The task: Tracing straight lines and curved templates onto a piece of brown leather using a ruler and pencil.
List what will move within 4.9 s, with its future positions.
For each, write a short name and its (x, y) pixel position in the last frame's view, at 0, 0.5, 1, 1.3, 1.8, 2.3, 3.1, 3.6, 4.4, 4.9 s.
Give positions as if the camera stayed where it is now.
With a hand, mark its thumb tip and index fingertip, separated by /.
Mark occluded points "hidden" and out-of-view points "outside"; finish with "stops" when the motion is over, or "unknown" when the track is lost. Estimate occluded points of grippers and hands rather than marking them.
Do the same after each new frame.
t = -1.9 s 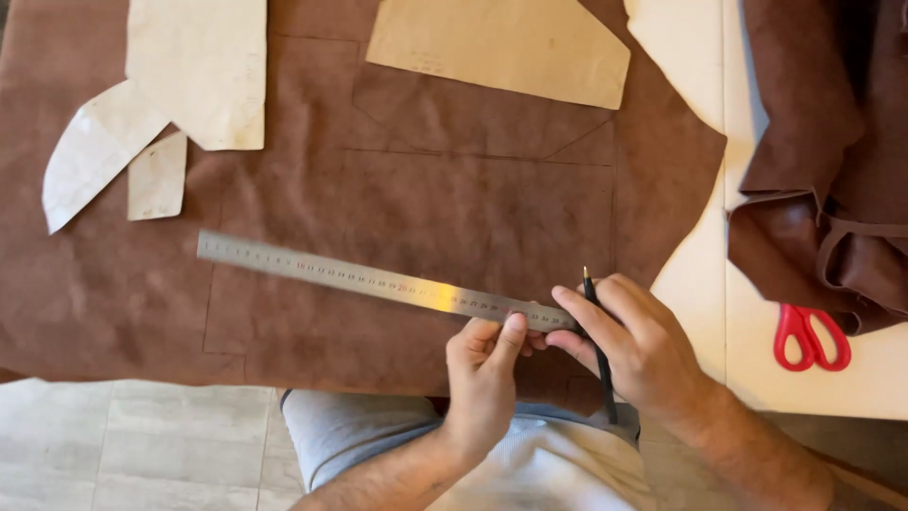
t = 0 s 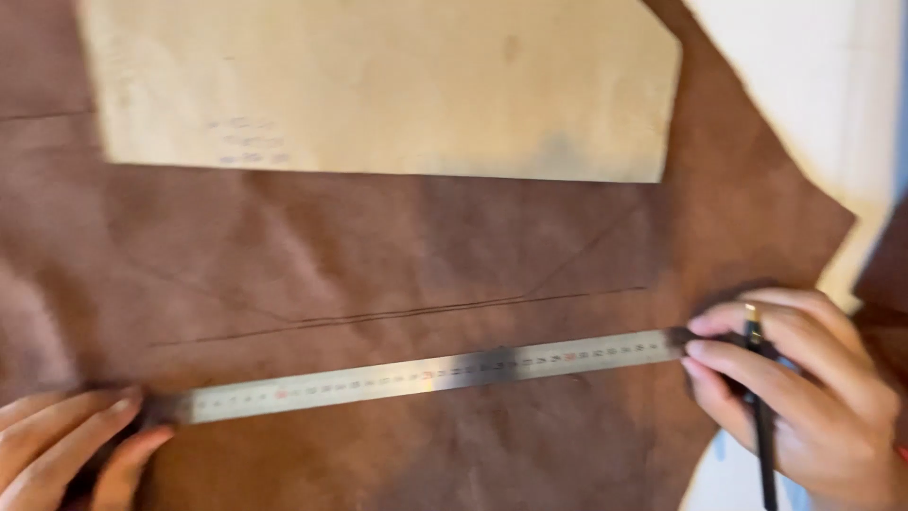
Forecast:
steel ruler: (426, 375) (396, 383) (410, 374) (415, 379) (421, 374) (423, 366) (423, 369) (426, 372) (405, 377) (424, 369)
black pen: (762, 412) (756, 407) (751, 403) (747, 401) (757, 400) (853, 414) (838, 349) (793, 343) (709, 372) (664, 388)
left hand: (160, 421)/(123, 411) (113, 439)/(105, 423) (131, 424)/(111, 416) (150, 420)/(120, 420) (155, 412)/(123, 419) (168, 421)/(146, 413) (279, 394)/(242, 404) (340, 504)/(280, 398) (353, 490)/(260, 405) (346, 491)/(280, 395)

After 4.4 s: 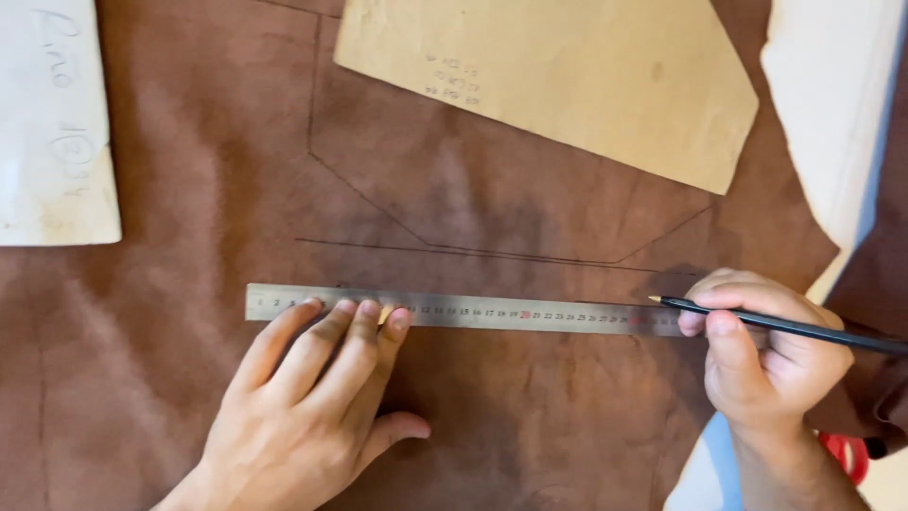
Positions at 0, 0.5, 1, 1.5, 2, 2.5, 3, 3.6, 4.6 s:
steel ruler: (522, 314) (530, 313) (528, 311) (500, 312) (422, 316) (422, 318) (373, 297) (469, 321) (301, 320)
black pen: (783, 325) (751, 334) (710, 318) (582, 321) (460, 328) (459, 317) (389, 290) (407, 257) (363, 323)
left hand: (442, 416)/(395, 314) (452, 408)/(406, 312) (454, 411)/(407, 312) (451, 411)/(401, 310) (443, 416)/(396, 310) (440, 417)/(390, 310) (443, 412)/(391, 313) (438, 412)/(388, 310) (393, 421)/(372, 324)
right hand: (719, 311)/(703, 300) (693, 324)/(683, 313) (645, 311)/(637, 304) (518, 316)/(516, 306) (408, 326)/(410, 317) (399, 313)/(407, 311) (342, 303)/(342, 293) (347, 272)/(352, 270) (293, 307)/(318, 307)

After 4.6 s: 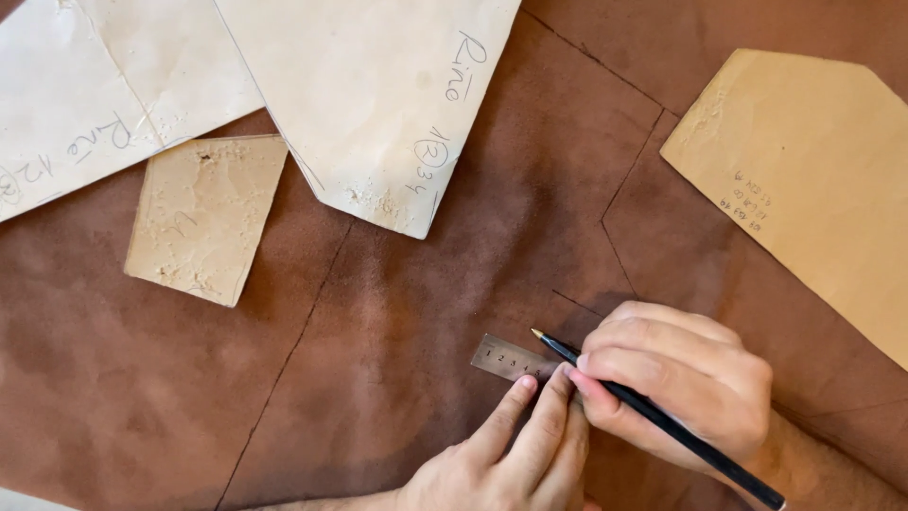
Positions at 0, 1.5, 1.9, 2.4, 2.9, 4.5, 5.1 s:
steel ruler: (514, 362) (518, 365) (518, 365) (641, 419) (518, 363) outside outside
black pen: (657, 417) (668, 406) (668, 411) (683, 381) (667, 409) outside (729, 484)
left hand: (608, 508)/(587, 395) (612, 510)/(590, 394) (617, 498)/(589, 395) (616, 496)/(592, 395) (620, 486)/(591, 395) outside (602, 352)/(648, 289)
right hand: (573, 368)/(589, 375) (582, 361)/(602, 364) (579, 367)/(595, 373) (598, 326)/(612, 336) (578, 367)/(597, 371) outside (726, 451)/(710, 452)

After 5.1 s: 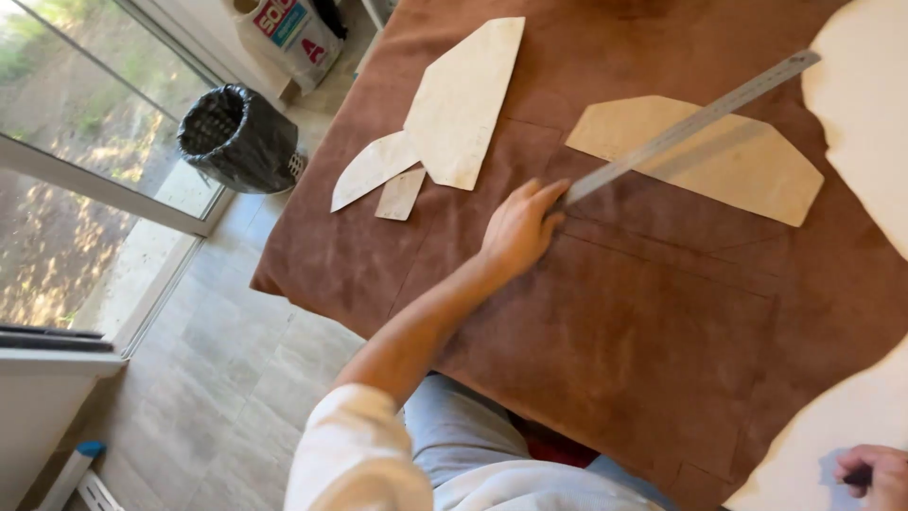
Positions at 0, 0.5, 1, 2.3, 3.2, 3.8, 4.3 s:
steel ruler: (688, 126) (630, 133) stops
black pen: (860, 477) outside (873, 334) (866, 341) stops
small four-sided paper template: (400, 194) (400, 194) (412, 185) (725, 346) (866, 257) stops
half-moon paper template: (373, 166) (373, 166) (373, 166) (373, 166) (377, 187) (534, 328) (646, 310)
left hand: (557, 218)/(566, 183) (518, 160)/(508, 131) (391, 211)/(395, 195) (604, 332)/(610, 297) (377, 179)/(369, 143) (531, 346)/(515, 319) (548, 292)/(523, 244)
right hand: (855, 452)/(840, 458) outside/(907, 452) (884, 363)/outside (766, 370)/(782, 365) (818, 446)/(822, 437) (690, 426)/(713, 380) (734, 330)/(762, 297)

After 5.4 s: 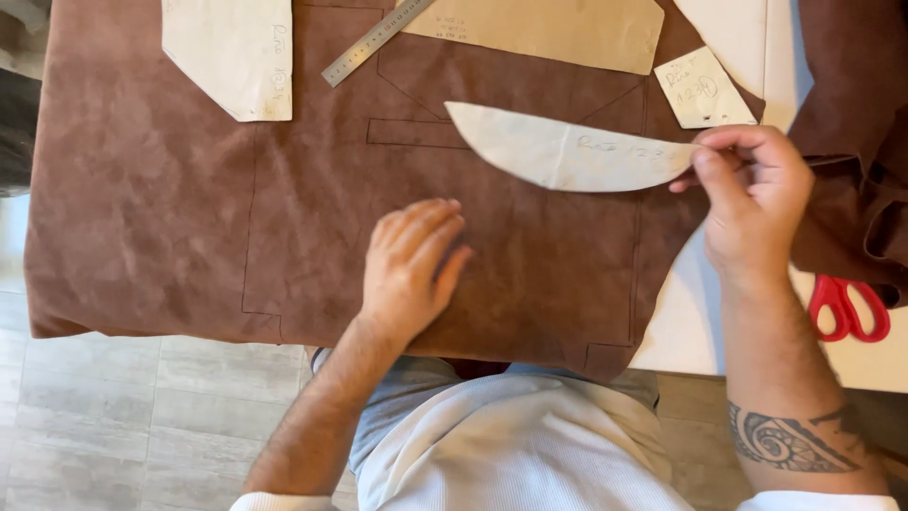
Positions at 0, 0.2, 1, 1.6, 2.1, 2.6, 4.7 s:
half-moon paper template: (565, 153) (597, 155) (415, 195) (418, 183) (608, 143) outside (853, 246)
large brown leather sheet: (369, 156) (369, 156) (369, 156) (369, 156) (361, 168) (366, 177) (376, 179)
left hand: (465, 249)/(459, 221) (534, 355)/(517, 273) (332, 175)/(304, 138) (343, 166)/(328, 143) (517, 365)/(521, 343) (518, 368)/(534, 349) (516, 385)/(535, 365)
right hand: (697, 146)/(703, 146) (736, 141)/(747, 142) (545, 151)/(545, 142) (544, 147)/(545, 136) (777, 127)/(803, 109) outside (775, 148)/(791, 127)

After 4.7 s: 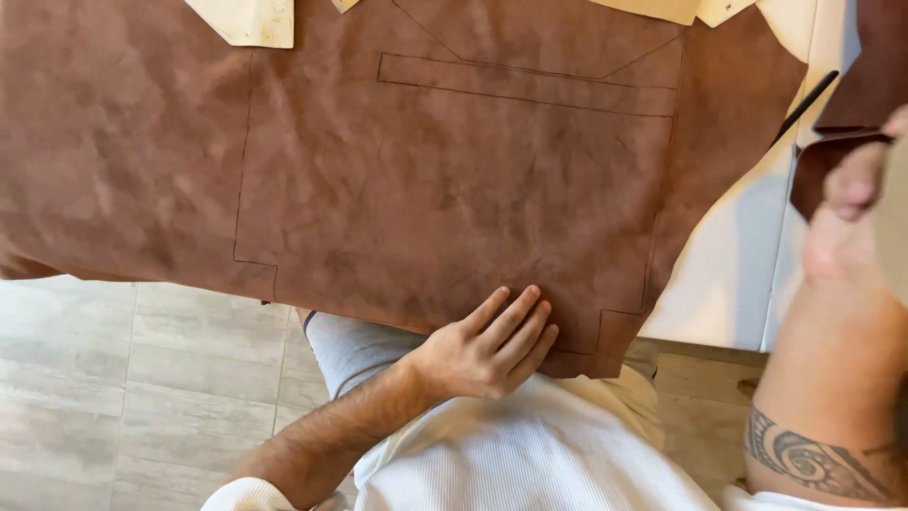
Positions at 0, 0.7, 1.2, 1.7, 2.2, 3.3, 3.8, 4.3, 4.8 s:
half-moon paper template: (894, 220) (526, 150) (522, 146) (526, 139) (524, 139) (524, 129) stops
large brown leather sheet: (390, 121) (384, 92) stops
left hand: (532, 347)/(551, 329) (470, 203)/(444, 103) (478, 179)/(445, 136) (478, 156)/(445, 135) (471, 148)/(447, 138) (502, 158)/(483, 135) (506, 158)/(496, 136) (501, 153)/(512, 139) (501, 151)/(512, 139)
right hand: (821, 115)/(843, 92) (630, 126)/(637, 110) (640, 127)/(643, 116) (638, 122)/(642, 121) (638, 122)/(642, 121) (625, 143)/(628, 147) (595, 148)/(602, 149) (586, 151)/(590, 156) (587, 148)/(587, 152)

